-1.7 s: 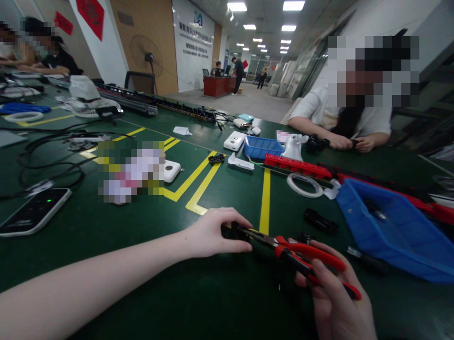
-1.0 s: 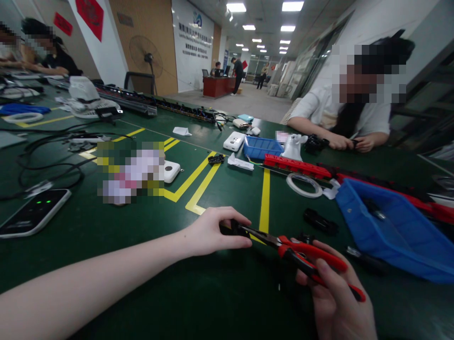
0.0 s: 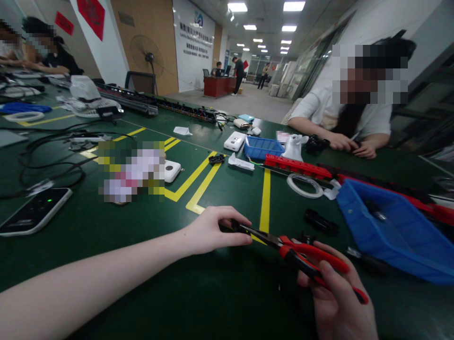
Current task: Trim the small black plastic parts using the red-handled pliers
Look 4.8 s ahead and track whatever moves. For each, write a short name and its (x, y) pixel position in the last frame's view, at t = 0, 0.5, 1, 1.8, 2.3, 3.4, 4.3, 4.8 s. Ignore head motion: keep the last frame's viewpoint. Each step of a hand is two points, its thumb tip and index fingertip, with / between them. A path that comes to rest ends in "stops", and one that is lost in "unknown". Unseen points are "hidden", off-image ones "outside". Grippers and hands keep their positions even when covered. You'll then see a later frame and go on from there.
small black plastic part: (233, 226) (233, 227) (233, 226) (235, 230) (235, 231) (235, 232) (236, 235) (234, 230)
left hand: (251, 241)/(253, 227) (251, 241)/(253, 226) (251, 241)/(254, 223) (251, 247)/(256, 229) (252, 249)/(255, 231) (252, 249)/(255, 230) (251, 254)/(256, 232) (251, 247)/(253, 229)

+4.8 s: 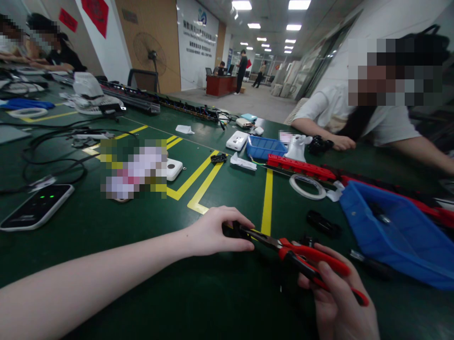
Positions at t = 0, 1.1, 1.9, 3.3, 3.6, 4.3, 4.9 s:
red-handled needle-nose pliers: (298, 255) (295, 257) (296, 257) (305, 258) (309, 260) stops
small black plastic part: (236, 230) (237, 236) (239, 243) (237, 242) (236, 239) (234, 246) (238, 248)
left hand: (253, 248)/(255, 229) (251, 255)/(255, 234) (249, 261)/(258, 236) (252, 265)/(252, 231) (252, 261)/(250, 231) (230, 239)/(253, 238) (238, 259)/(252, 244)
right hand: (316, 252)/(315, 244) (311, 251)/(314, 244) (309, 248)/(313, 241) (319, 250)/(323, 247) (328, 254)/(327, 249) (336, 261)/(338, 253) (332, 262)/(332, 250)

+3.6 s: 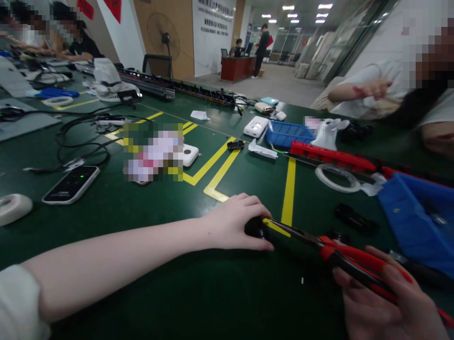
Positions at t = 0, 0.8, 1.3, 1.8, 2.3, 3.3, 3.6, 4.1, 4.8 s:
small black plastic part: (257, 229) (254, 236) (259, 238) (262, 233) (259, 233) (261, 230) stops
left hand: (275, 252)/(272, 222) (251, 228)/(275, 229) (259, 248)/(273, 235) (267, 247)/(270, 231) (267, 249)/(269, 233) (267, 245)/(272, 230) (267, 243)/(277, 226) stops
right hand: (371, 254)/(367, 248) (383, 263)/(383, 254) (377, 263)/(374, 250) (373, 270)/(377, 253) (375, 264)/(376, 254) (360, 259)/(368, 248) (361, 263)/(370, 250) (362, 261)/(371, 252) (360, 258)/(368, 248)

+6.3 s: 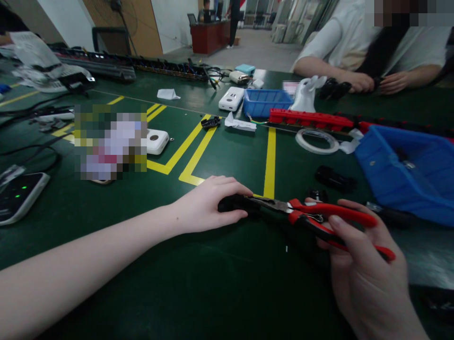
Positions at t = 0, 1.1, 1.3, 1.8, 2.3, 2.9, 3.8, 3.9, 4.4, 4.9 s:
right hand: (325, 210)/(336, 198) (324, 211)/(339, 199) (323, 212)/(340, 197) (325, 213)/(338, 199) (335, 212)/(340, 201) (328, 213)/(339, 201) (333, 211)/(339, 200) (333, 211)/(338, 201) (328, 209)/(338, 198) (334, 211)/(341, 199)

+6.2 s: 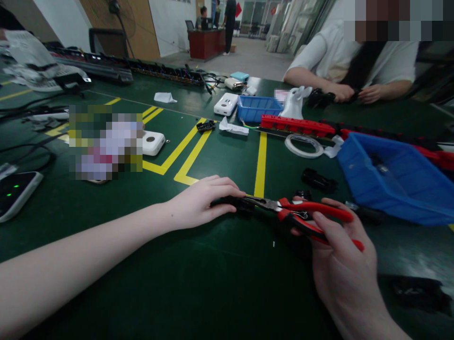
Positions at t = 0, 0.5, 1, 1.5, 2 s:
red-handled needle-nose pliers: (297, 212) (297, 216) (305, 223) (326, 247) (338, 261)
small black plastic part: (231, 202) (234, 207) (225, 205) (208, 234) (221, 271)
left hand: (234, 207)/(248, 198) (237, 212)/(248, 202) (226, 211)/(233, 198) (212, 248)/(218, 225) (221, 286)/(235, 268)
right hand: (312, 207)/(323, 198) (323, 205)/(323, 198) (333, 215)/(337, 204) (385, 254)/(376, 228) (389, 271)/(394, 248)

